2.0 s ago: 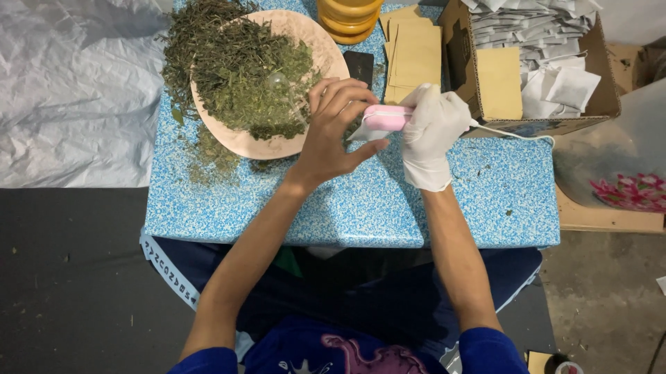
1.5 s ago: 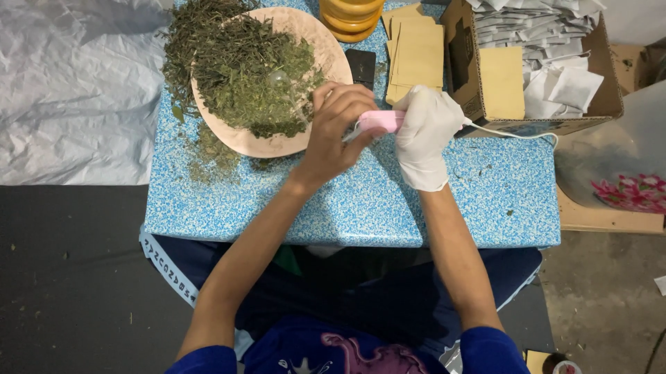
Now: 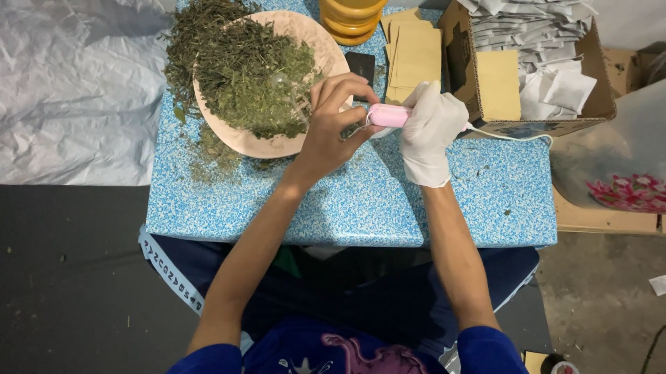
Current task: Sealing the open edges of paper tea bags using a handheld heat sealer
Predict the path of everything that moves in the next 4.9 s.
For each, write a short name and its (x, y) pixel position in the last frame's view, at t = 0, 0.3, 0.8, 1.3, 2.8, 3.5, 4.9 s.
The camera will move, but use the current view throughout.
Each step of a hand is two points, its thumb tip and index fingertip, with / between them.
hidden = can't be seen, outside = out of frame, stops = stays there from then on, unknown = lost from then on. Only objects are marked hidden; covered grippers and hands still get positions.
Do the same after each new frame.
pink handheld heat sealer: (402, 116) (402, 116) (404, 116) (405, 116) (416, 114) (418, 113) (425, 108)
white paper tea bag: (377, 127) (377, 127) (378, 126) (376, 126) (369, 116) (366, 114) (362, 109)
left hand: (387, 124)/(366, 128) (388, 122)/(365, 127) (386, 121)/(365, 126) (387, 128)/(365, 133) (380, 119)/(360, 126) (371, 110)/(356, 116) (358, 105)/(353, 98)
right hand: (422, 87)/(408, 106) (425, 88)/(409, 106) (433, 85)/(411, 106) (420, 89)/(415, 104) (433, 89)/(425, 103) (436, 90)/(429, 105) (433, 87)/(434, 97)

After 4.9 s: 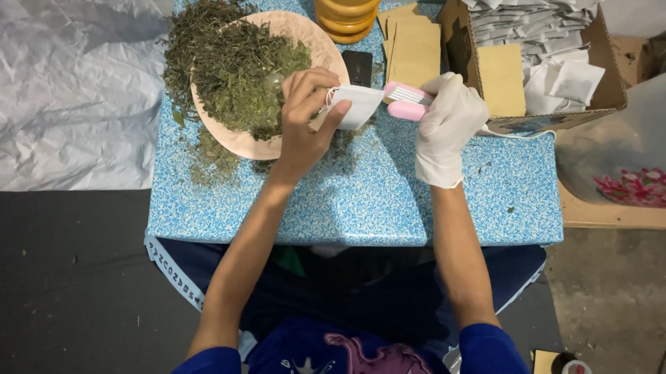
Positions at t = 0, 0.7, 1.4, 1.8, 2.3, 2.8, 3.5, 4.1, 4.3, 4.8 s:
pink handheld heat sealer: (419, 104) (436, 87) (415, 92) (408, 101) (392, 110) (391, 110) (381, 123) (377, 119) (382, 118) (386, 114)
white paper tea bag: (356, 106) (355, 104) (358, 105) (359, 105) (367, 121) (367, 122) (347, 131) (355, 134) (348, 125) (361, 127)
cardboard box of tea bags: (535, 59) (533, 60) (520, 64) stops
left hand: (351, 103)/(346, 96) (348, 100)/(346, 96) (354, 102)/(346, 103) (346, 99)/(354, 95) (366, 110)/(362, 113) (363, 110)/(366, 108) (375, 131)/(369, 120) (372, 126)/(364, 118) (377, 131)/(372, 118) (376, 124)/(376, 119)
right hand: (427, 82)/(429, 92) (464, 66)/(447, 87) (445, 66)/(423, 97) (426, 81)/(415, 96) (407, 100)/(393, 105) (407, 90)/(397, 105) (386, 108)/(384, 118) (374, 100)/(390, 113) (384, 99)/(391, 110) (395, 92)/(390, 106)

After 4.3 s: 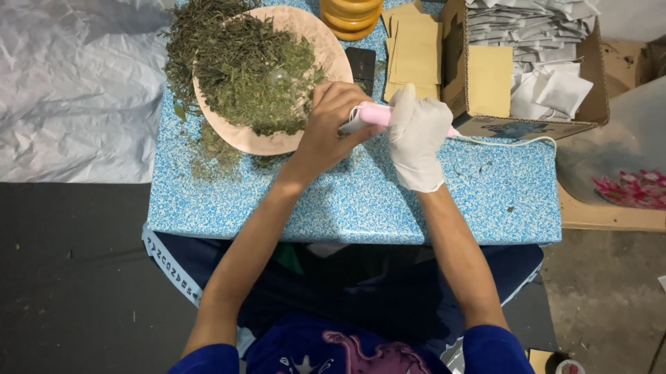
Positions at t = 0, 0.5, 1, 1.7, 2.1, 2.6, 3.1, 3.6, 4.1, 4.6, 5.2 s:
pink handheld heat sealer: (388, 116) (392, 112) (395, 113) (398, 111) (400, 110) (403, 109) (408, 107) (411, 106) (431, 97) (413, 100) (421, 91)
white paper tea bag: (355, 123) (367, 125) (368, 124) (366, 118) (363, 116) (360, 112) (358, 110) (357, 110) (350, 102) (363, 104) (367, 109)
left hand: (384, 129)/(378, 116) (383, 122)/(382, 117) (384, 124)/(381, 121) (380, 118)/(380, 112) (378, 114)/(375, 112) (375, 113)/(369, 119) (370, 109)/(368, 105) (367, 106)/(365, 105) (355, 98)/(348, 109) (364, 102)/(358, 114) (362, 104)/(365, 94)
right hand: (391, 97)/(397, 109) (402, 91)/(397, 104) (405, 91)/(403, 102) (409, 85)/(406, 100) (412, 86)/(409, 97) (419, 81)/(411, 98) (428, 78)/(414, 101) (427, 78)/(420, 94) (434, 68)/(441, 87) (425, 81)/(421, 93) (434, 84)/(429, 90)

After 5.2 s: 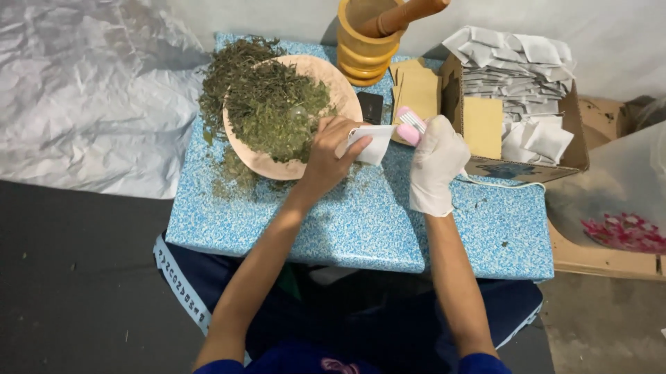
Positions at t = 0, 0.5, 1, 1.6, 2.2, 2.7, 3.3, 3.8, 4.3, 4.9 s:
pink handheld heat sealer: (418, 130) (420, 129) (391, 136) (386, 139) (391, 139) (390, 140) (392, 144) (394, 143) stops
left hand: (367, 138)/(369, 130) (364, 132)/(358, 121) (369, 139)/(364, 136) (373, 146)/(366, 144) (373, 142)/(368, 146) (370, 137)/(370, 144) (377, 145)/(375, 143) (378, 142)/(366, 148) (379, 142)/(366, 147) (372, 137)/(363, 144)
right hand: (429, 124)/(425, 130) (428, 122)/(423, 125) (397, 129)/(401, 139) (383, 132)/(395, 138) (392, 128)/(401, 138) (393, 132)/(398, 139) (404, 133)/(395, 144) (407, 130)/(399, 144) stops

